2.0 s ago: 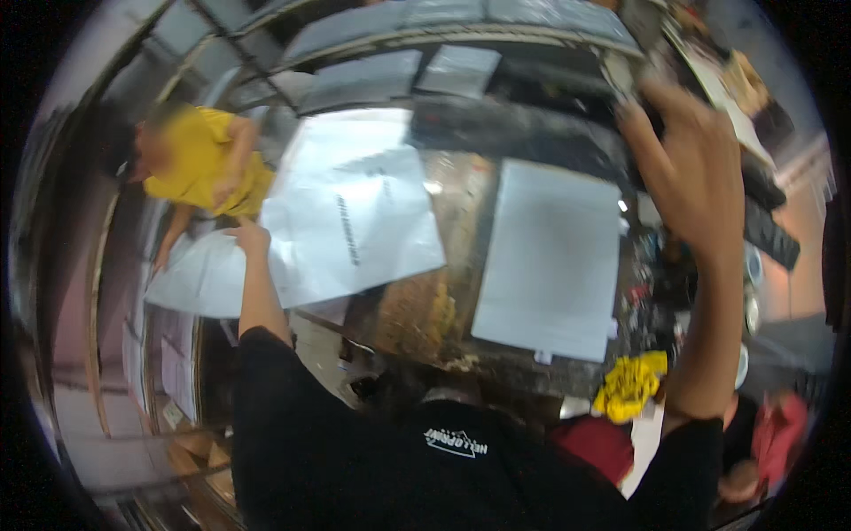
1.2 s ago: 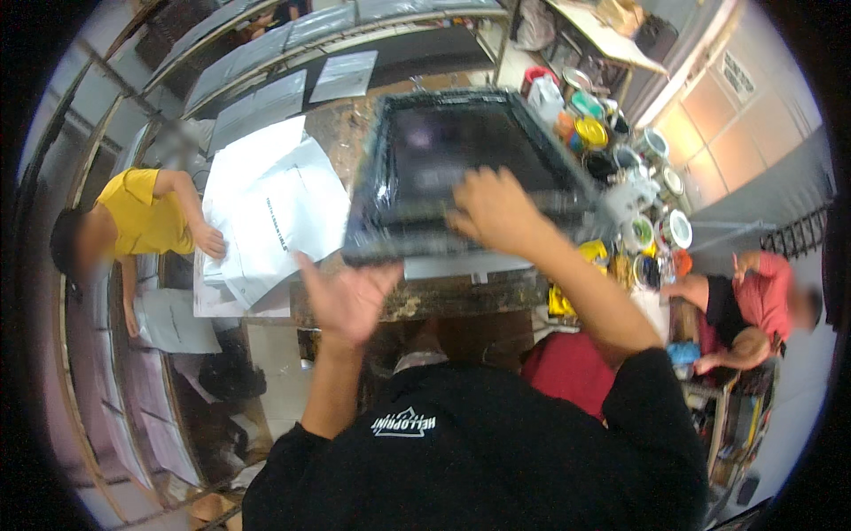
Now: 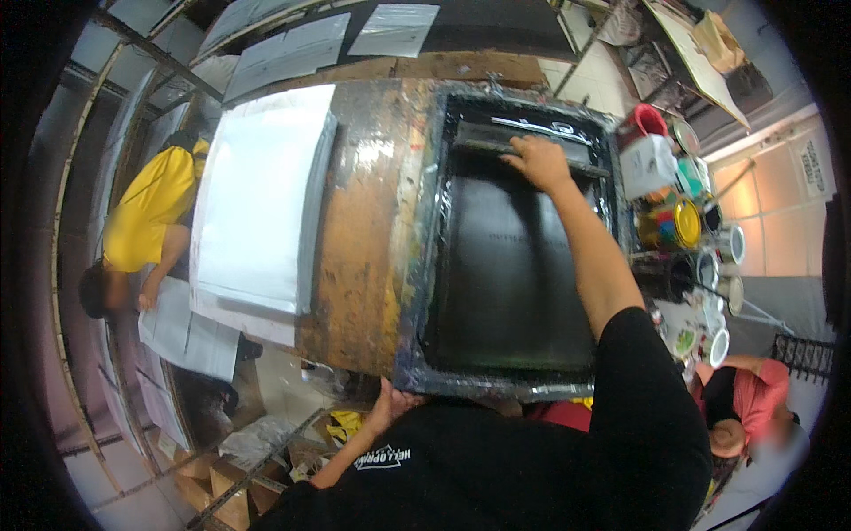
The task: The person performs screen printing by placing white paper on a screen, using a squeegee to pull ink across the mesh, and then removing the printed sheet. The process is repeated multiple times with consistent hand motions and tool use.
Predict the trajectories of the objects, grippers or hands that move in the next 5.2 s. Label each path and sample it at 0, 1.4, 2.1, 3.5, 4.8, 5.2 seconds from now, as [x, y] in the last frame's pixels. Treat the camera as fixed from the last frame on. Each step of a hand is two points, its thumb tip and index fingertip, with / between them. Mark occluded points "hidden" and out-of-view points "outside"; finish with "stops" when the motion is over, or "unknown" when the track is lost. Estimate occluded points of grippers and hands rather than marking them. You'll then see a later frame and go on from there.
screen printing frame: [516, 246] [579, 113] [637, 255] [515, 241] [637, 270] [646, 242]
long black squeegee: [532, 155] [748, 89] [703, 209] [534, 137] [680, 236] [698, 203]
white sheet: hidden [546, 292] [132, 226] stops
white sheet: hidden [531, 390] [531, 390] [531, 390] [531, 390] [562, 387]
left hand: [378, 373]/[422, 379] [474, 330]/[466, 303] [292, 237]/[276, 221] [389, 348]/[417, 351] [489, 366]/[458, 321] [520, 318]/[495, 279]
right hand: [505, 160]/[517, 149] [720, 36]/[725, 92] [653, 166]/[677, 163] [502, 139]/[516, 134] [626, 228]/[657, 201] [614, 185]/[649, 164]

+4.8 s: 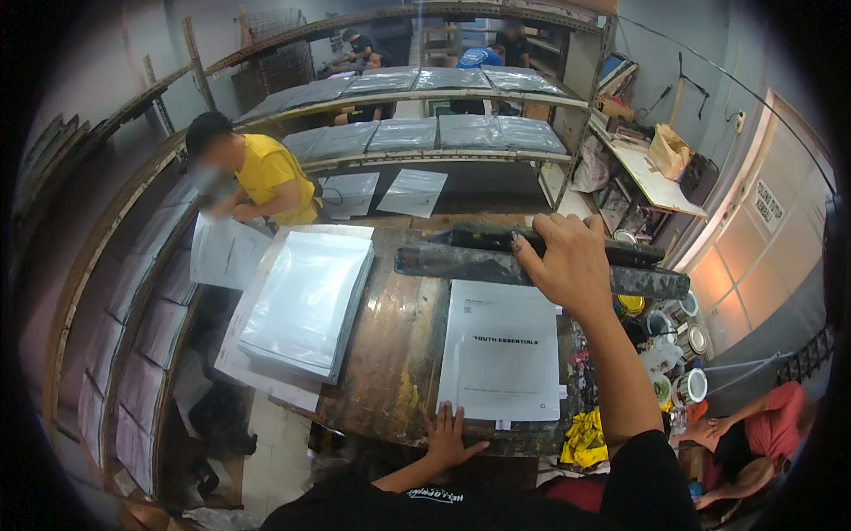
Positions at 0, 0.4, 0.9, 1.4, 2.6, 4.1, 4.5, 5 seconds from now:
screen printing frame: [539, 265] [542, 256] [539, 253] [532, 242] [501, 346] [526, 285] [508, 219] [519, 205]
long black squeegee: [552, 244] [560, 231] [558, 231] [552, 223] [503, 380] [547, 257] [567, 195] [565, 183]
white sheet: [503, 349] [523, 343] [373, 320] [326, 295] [326, 295] hidden hidden hidden
white sheet: hidden [501, 347] [501, 347] [501, 347] [501, 347] [501, 347] [503, 334] [397, 341]
left hand: [486, 441]/[458, 406] [505, 369]/[485, 346] [277, 346]/[273, 320] [427, 357]/[413, 351] [394, 414]/[415, 430] [480, 430]/[458, 391] [493, 418]/[475, 382] [301, 351]/[300, 324]
right hand: [521, 241]/[542, 238] [514, 229]/[536, 226] [516, 227]/[539, 224] [521, 222]/[545, 220] [485, 388]/[489, 370] [520, 255]/[540, 241] [531, 180]/[554, 196] [526, 172]/[553, 189]

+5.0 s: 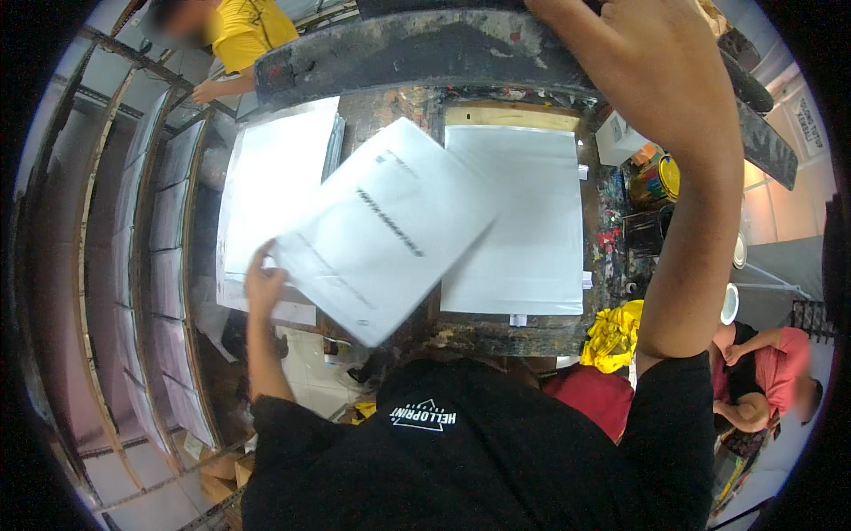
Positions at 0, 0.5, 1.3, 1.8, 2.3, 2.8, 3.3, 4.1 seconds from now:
screen printing frame: [519, 56] [534, 228] [513, 212] [512, 212] [531, 219] [569, 157] [519, 46] [539, 132]
long black squeegee: [625, 20] [554, 233] [517, 158] [519, 156] [552, 286] [596, 130] outside [588, 77]
white sheet: [386, 228] [290, 288] [290, 288] [290, 288] hidden hidden hidden hidden
white sheet: [519, 219] [519, 219] [519, 219] [519, 219] [519, 219] [519, 219] [506, 203] [482, 310]
left hand: [281, 273]/[273, 242] [337, 314]/[385, 248] [407, 327]/[446, 342] [407, 343]/[429, 365] [359, 321]/[426, 296] [498, 331]/[468, 288] [481, 285]/[465, 253] [509, 260]/[478, 221]
right hand: outside/[591, 26] [507, 237]/[545, 174] [497, 168]/[502, 152] [495, 156]/[506, 145] [503, 293]/[526, 269] [528, 128]/[564, 112] outside/[558, 3] [523, 64]/[567, 64]

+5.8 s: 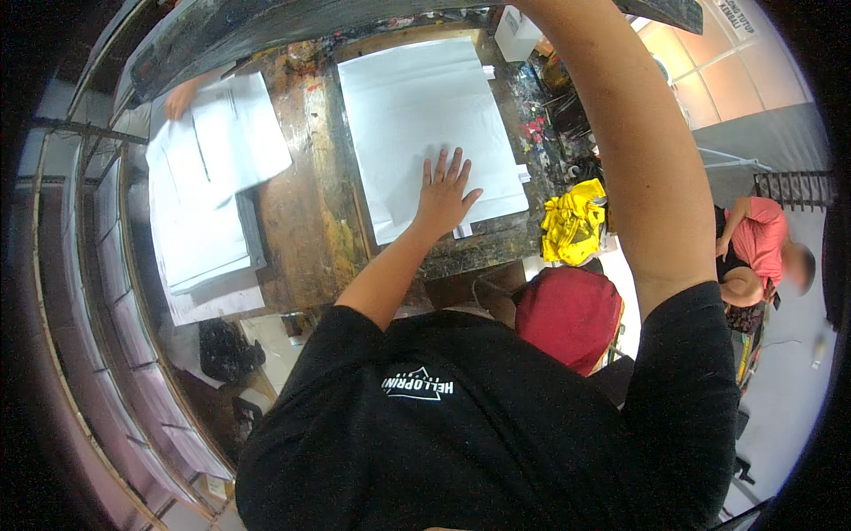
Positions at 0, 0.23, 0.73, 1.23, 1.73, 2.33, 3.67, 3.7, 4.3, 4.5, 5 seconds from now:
screen printing frame: [399, 11] [374, 30] [399, 30] [430, 132] [430, 137] [429, 139] outside outside [399, 106] [426, 135] [433, 135]
long black squeegee: hidden hidden hidden [467, 214] [434, 120] [421, 88] hidden hidden [442, 122] [470, 218] [431, 124]
white sheet: [428, 133] [428, 137] [431, 140] hidden hidden hidden [391, 131] [381, 140] [199, 218] stops
left hand: [475, 193]/[465, 164] [450, 227]/[447, 202] [449, 225]/[445, 199] [313, 271]/[366, 258] [343, 273]/[385, 274] [346, 299]/[387, 292] [342, 224]/[321, 196] [315, 231]/[292, 203] [252, 260]/[314, 194] [326, 268]/[376, 251] [352, 271]/[393, 275]
right hand: outside outside outside [443, 231]/[449, 209] [420, 136]/[413, 113] [400, 99]/[407, 84] outside outside [419, 140]/[426, 83] [444, 233]/[453, 212] [415, 140]/[410, 116]

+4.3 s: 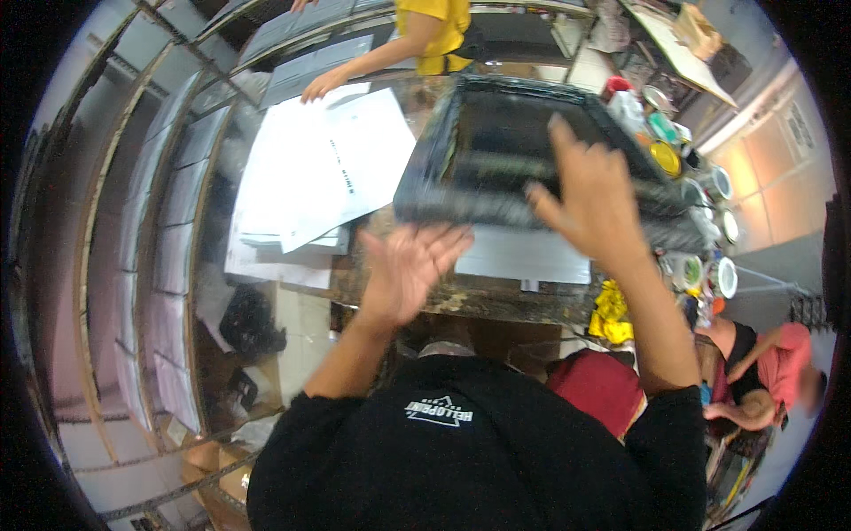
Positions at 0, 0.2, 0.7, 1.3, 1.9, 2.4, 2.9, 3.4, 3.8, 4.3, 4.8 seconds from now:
screen printing frame: [532, 157] [530, 193] [527, 200] [524, 201] [551, 158] [516, 40] [543, 17] [548, 159] [528, 193] stops
long black squeegee: [558, 179] [543, 274] [530, 189] [527, 140] [585, 147] [582, 12] outside [569, 169] [528, 289] [530, 113] [536, 201]
white sheet: [521, 255] [521, 255] [521, 255] [521, 255] [521, 255] [522, 188] [426, 191] [365, 142] stops
left hand: [375, 223]/[438, 200] [411, 271]/[453, 278] [422, 289]/[452, 309] [412, 314]/[443, 329] [430, 249]/[464, 201] [519, 298]/[488, 257] [315, 229]/[311, 199] [332, 241]/[418, 192] [414, 276]/[450, 291] [412, 308]/[448, 328] [413, 302]/[448, 321]
right hand: [539, 187]/[555, 147] [518, 280]/[530, 266] [513, 199]/[515, 177] [509, 139]/[520, 133] [545, 156]/[566, 139] [562, 4]/[592, 20] outside/[577, 3] [532, 178]/[552, 122] [508, 300]/[512, 278] [510, 118]/[518, 111] [514, 210]/[520, 192]

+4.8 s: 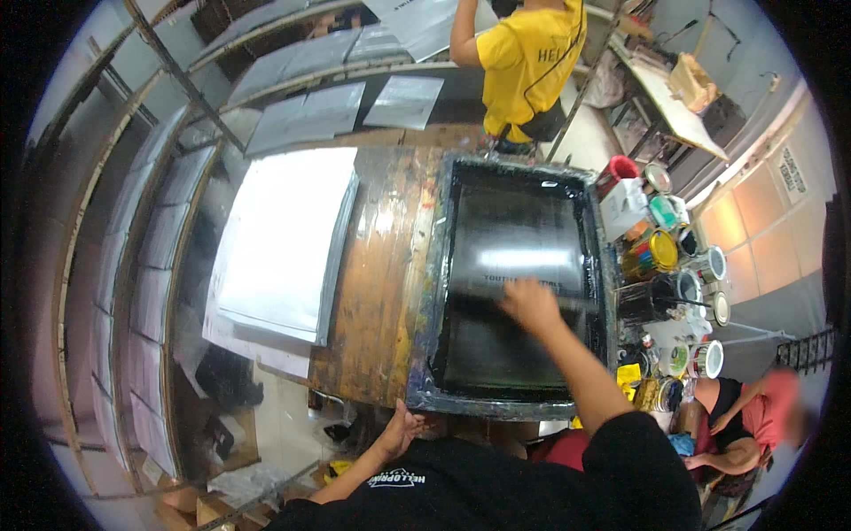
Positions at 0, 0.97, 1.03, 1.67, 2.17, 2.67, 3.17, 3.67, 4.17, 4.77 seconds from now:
screen printing frame: [515, 285] [590, 194] [591, 181] [576, 201] [536, 297] [508, 288] [513, 292] [523, 298] [557, 263] [538, 144]
long black squeegee: [524, 296] [618, 158] [617, 143] [614, 161] [542, 355] [513, 334] [525, 192] [527, 380] [601, 231] [614, 191]
white sheet: [574, 281] [574, 281] [532, 306] [380, 298] [319, 260] [319, 260] [319, 260] [319, 260] hidden hidden
white sheet: hidden hidden hidden [536, 324] [536, 324] [536, 324] [536, 324] [536, 324] [536, 324] [526, 282]
left hand: [394, 398]/[429, 412] [486, 407]/[455, 362] [486, 409]/[456, 364] [274, 308]/[269, 283] [366, 385]/[418, 355] [401, 380]/[416, 392] [399, 404]/[429, 418] [389, 399]/[413, 407] [490, 402]/[467, 358] [440, 344]/[437, 326]
right hand: [500, 305]/[508, 286] [581, 154]/[603, 144] [586, 138]/[606, 129] [570, 155]/[589, 135] [507, 358]/[525, 331] [491, 345]/[496, 319] [500, 191]/[509, 181] [494, 380]/[514, 360] [561, 230]/[584, 202] [613, 68]/[627, 106]

